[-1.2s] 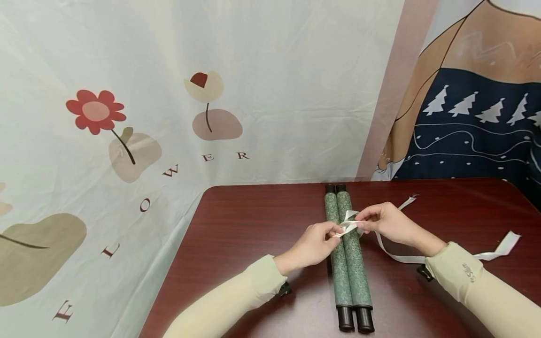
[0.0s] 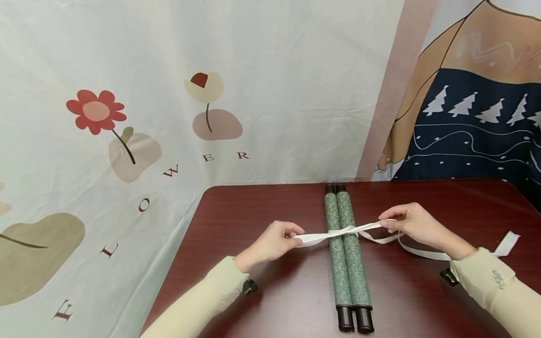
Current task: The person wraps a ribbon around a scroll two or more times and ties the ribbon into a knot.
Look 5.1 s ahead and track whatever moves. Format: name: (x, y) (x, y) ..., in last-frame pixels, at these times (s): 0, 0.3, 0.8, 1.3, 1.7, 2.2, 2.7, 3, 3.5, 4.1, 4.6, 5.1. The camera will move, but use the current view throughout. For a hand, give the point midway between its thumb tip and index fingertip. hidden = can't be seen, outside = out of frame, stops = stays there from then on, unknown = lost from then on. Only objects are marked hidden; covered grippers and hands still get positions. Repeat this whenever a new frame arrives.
left hand: (295, 240) (284, 242) (264, 237) (246, 240) (236, 244) (234, 243) (241, 239) (267, 227) (311, 231) (313, 249) (312, 238) (319, 220)
right hand: (374, 224) (381, 222) (395, 223) (409, 225) (420, 227) (425, 234) stops

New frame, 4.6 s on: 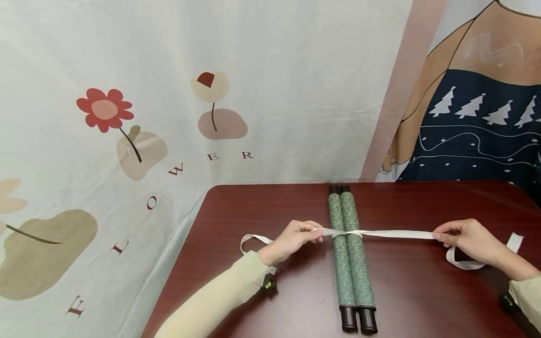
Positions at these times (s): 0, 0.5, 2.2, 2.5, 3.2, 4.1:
left hand: (316, 238) (322, 219) (324, 223) stops

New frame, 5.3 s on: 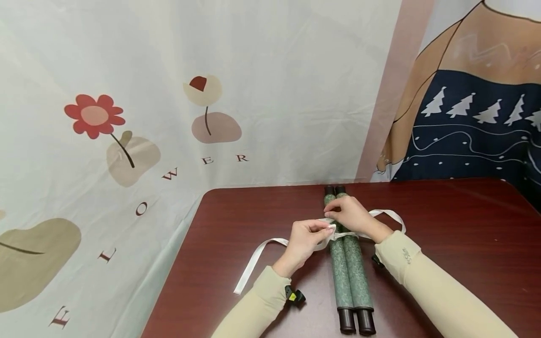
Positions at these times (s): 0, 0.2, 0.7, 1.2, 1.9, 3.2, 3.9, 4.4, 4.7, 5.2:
left hand: (326, 229) (327, 230) (326, 230) (318, 219) (315, 220) (308, 245) (346, 270) (377, 284) (375, 280) (329, 227)
right hand: (319, 214) (323, 209) (323, 226) (326, 223) (326, 223) (332, 215) (332, 214) (329, 217) stops

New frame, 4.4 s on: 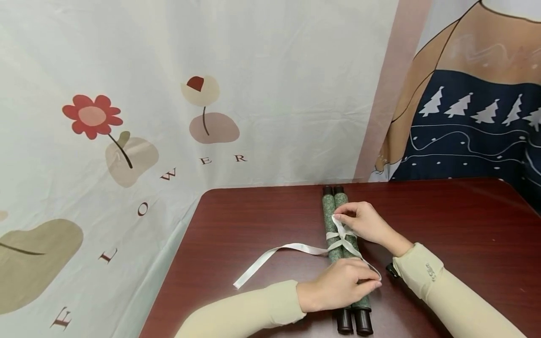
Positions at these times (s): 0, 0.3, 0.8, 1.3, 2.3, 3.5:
left hand: (374, 284) (372, 280) (327, 227) stops
right hand: (327, 217) (326, 218) (326, 220) (325, 221) (343, 259) (423, 256)

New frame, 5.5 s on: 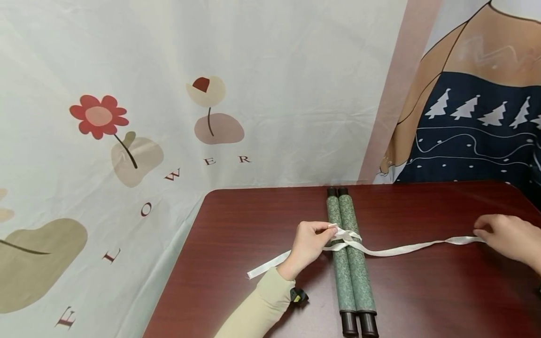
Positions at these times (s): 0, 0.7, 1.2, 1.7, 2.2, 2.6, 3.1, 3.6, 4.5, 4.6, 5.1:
left hand: (331, 230) (332, 231) (333, 231) (344, 243) (351, 265) (349, 270) (340, 274) (340, 264) (338, 239) (336, 238) (336, 230)
right hand: (467, 232) (362, 255) (365, 245) (367, 237) (355, 227) (354, 222) (352, 223) (351, 224) (353, 228) (354, 230) (354, 234)

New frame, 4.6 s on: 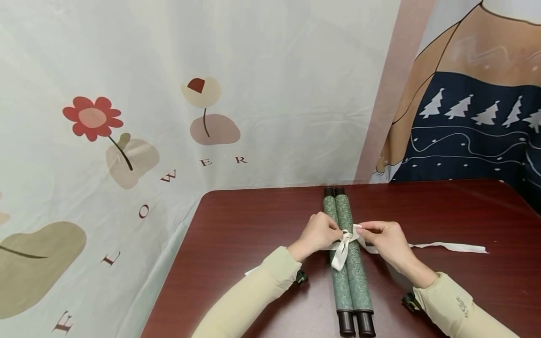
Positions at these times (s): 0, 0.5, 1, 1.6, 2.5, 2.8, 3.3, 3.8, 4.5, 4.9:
left hand: (333, 237) (332, 230) (336, 233) (336, 231) (340, 249) (338, 252) (338, 255) (336, 257) (342, 271) (341, 275)
right hand: (350, 229) (350, 233) (345, 231) (338, 235) (343, 233) (339, 233) (327, 236) (326, 236) (330, 231) (332, 230)

